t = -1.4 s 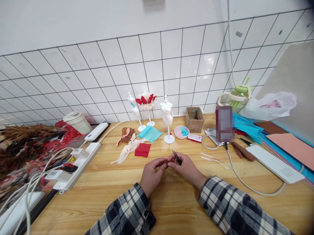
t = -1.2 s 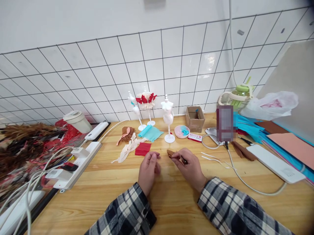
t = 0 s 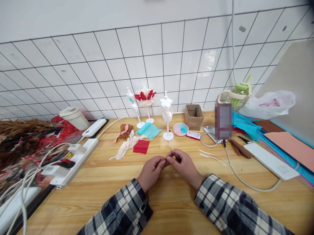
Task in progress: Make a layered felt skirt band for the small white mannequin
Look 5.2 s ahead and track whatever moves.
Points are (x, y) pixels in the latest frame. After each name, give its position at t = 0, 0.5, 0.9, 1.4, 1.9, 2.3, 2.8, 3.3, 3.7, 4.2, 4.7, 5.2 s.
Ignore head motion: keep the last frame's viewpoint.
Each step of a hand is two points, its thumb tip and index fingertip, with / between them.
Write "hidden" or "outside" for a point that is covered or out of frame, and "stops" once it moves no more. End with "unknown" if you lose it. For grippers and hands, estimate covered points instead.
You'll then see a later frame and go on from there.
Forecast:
brown felt piece: (166, 162) (167, 163) (156, 151) (158, 151) (159, 152) (160, 153) (160, 153) stops
small dark thread snips: (176, 156) (177, 156) (164, 158) (165, 159) (165, 158) (164, 158) (164, 159) (164, 158) hidden hidden hidden hidden
left hand: (167, 161)/(169, 164) (167, 163)/(169, 169) (156, 151)/(157, 156) (159, 154)/(160, 154) (160, 155)/(159, 160) (160, 156)/(160, 162) (161, 156)/(159, 162) (161, 156)/(160, 162) (162, 157)/(162, 162) (162, 157)/(163, 161) (163, 157)/(162, 162) (163, 157)/(165, 159)

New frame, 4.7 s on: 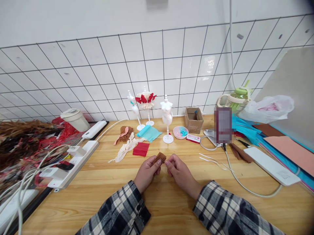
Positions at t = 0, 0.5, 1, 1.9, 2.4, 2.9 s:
left hand: (162, 160)/(162, 165) (162, 160)/(164, 162) (162, 160)/(162, 166) (159, 158)/(161, 168) (160, 159)/(158, 170) (162, 162)/(162, 172)

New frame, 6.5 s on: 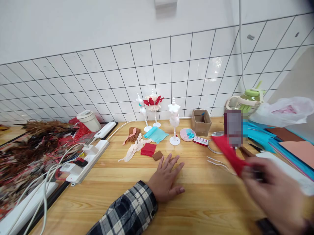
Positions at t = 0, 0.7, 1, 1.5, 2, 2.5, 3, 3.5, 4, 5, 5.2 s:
long red felt strip: (230, 153) (167, 164) (171, 176) (170, 168) (171, 170) (172, 171) (171, 173) (164, 167) (166, 167) stops
small dark thread snips: (256, 174) (185, 166) (188, 164) (184, 165) (184, 168) (185, 166) (184, 168) (173, 168) hidden hidden hidden
left hand: (186, 191)/(184, 164) (169, 167)/(171, 159) (172, 171)/(177, 171) (169, 173)/(172, 169) (170, 175)/(171, 177) (171, 175)/(172, 179) (171, 173)/(171, 181) (169, 165)/(169, 170) (170, 166)/(170, 170) (171, 167)/(173, 171) (171, 167)/(173, 172)
right hand: (226, 173)/(227, 169) (176, 168)/(176, 157) (178, 165)/(178, 167) (178, 164)/(175, 164) (176, 171)/(174, 166) (175, 173)/(176, 170) (175, 168)/(175, 169) (175, 168)/(175, 178) (175, 169)/(175, 180) stops

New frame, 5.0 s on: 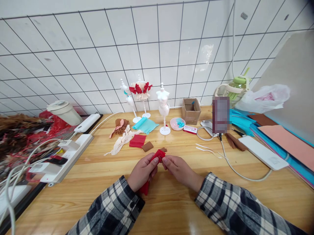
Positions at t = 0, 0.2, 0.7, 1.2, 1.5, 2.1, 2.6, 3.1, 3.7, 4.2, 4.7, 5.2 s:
long red felt strip: (156, 159) (156, 159) (158, 159) (158, 159) (158, 159) (153, 164) (154, 160) (155, 159) (154, 159) (156, 158) (159, 159) (159, 159)
left hand: (160, 158)/(162, 161) (160, 157)/(162, 162) (159, 159)/(160, 164) (158, 158)/(161, 162) (158, 158)/(160, 164) (153, 153)/(158, 163) (159, 157)/(160, 159) (158, 157)/(160, 160) (158, 156)/(158, 160) (158, 158)/(160, 163) stops

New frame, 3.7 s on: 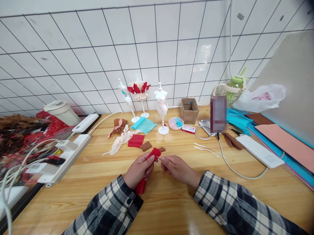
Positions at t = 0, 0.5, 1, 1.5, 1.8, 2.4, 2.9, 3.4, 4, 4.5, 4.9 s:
long red felt strip: (153, 158) (154, 158) (157, 158) (157, 159) (157, 159) (157, 159) (147, 166) (145, 167) (145, 168) stops
left hand: (156, 155)/(157, 160) (157, 157)/(158, 162) (158, 157)/(161, 162) (157, 158)/(160, 163) (158, 157)/(160, 164) (158, 157)/(160, 163) (148, 150)/(157, 160) (154, 155)/(153, 154) (157, 155)/(154, 157) (157, 157)/(155, 157) (159, 158)/(157, 159)

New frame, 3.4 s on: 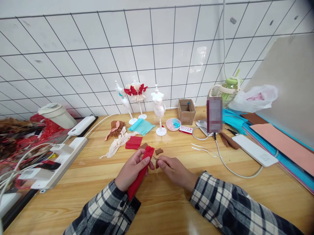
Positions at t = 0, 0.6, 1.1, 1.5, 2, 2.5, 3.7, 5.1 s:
left hand: (151, 157)/(151, 156) (154, 157)/(152, 159) (155, 159)/(153, 159) (157, 160)/(155, 161) (156, 160)/(156, 163) (156, 160)/(156, 163) (156, 162)/(156, 167) (155, 162)/(155, 158)
right hand: (159, 161)/(158, 169) (161, 157)/(162, 171) (161, 157)/(162, 170) (160, 158)/(161, 171) (159, 158)/(162, 171) (158, 160)/(165, 170) (158, 162)/(157, 175) (162, 155)/(162, 162)

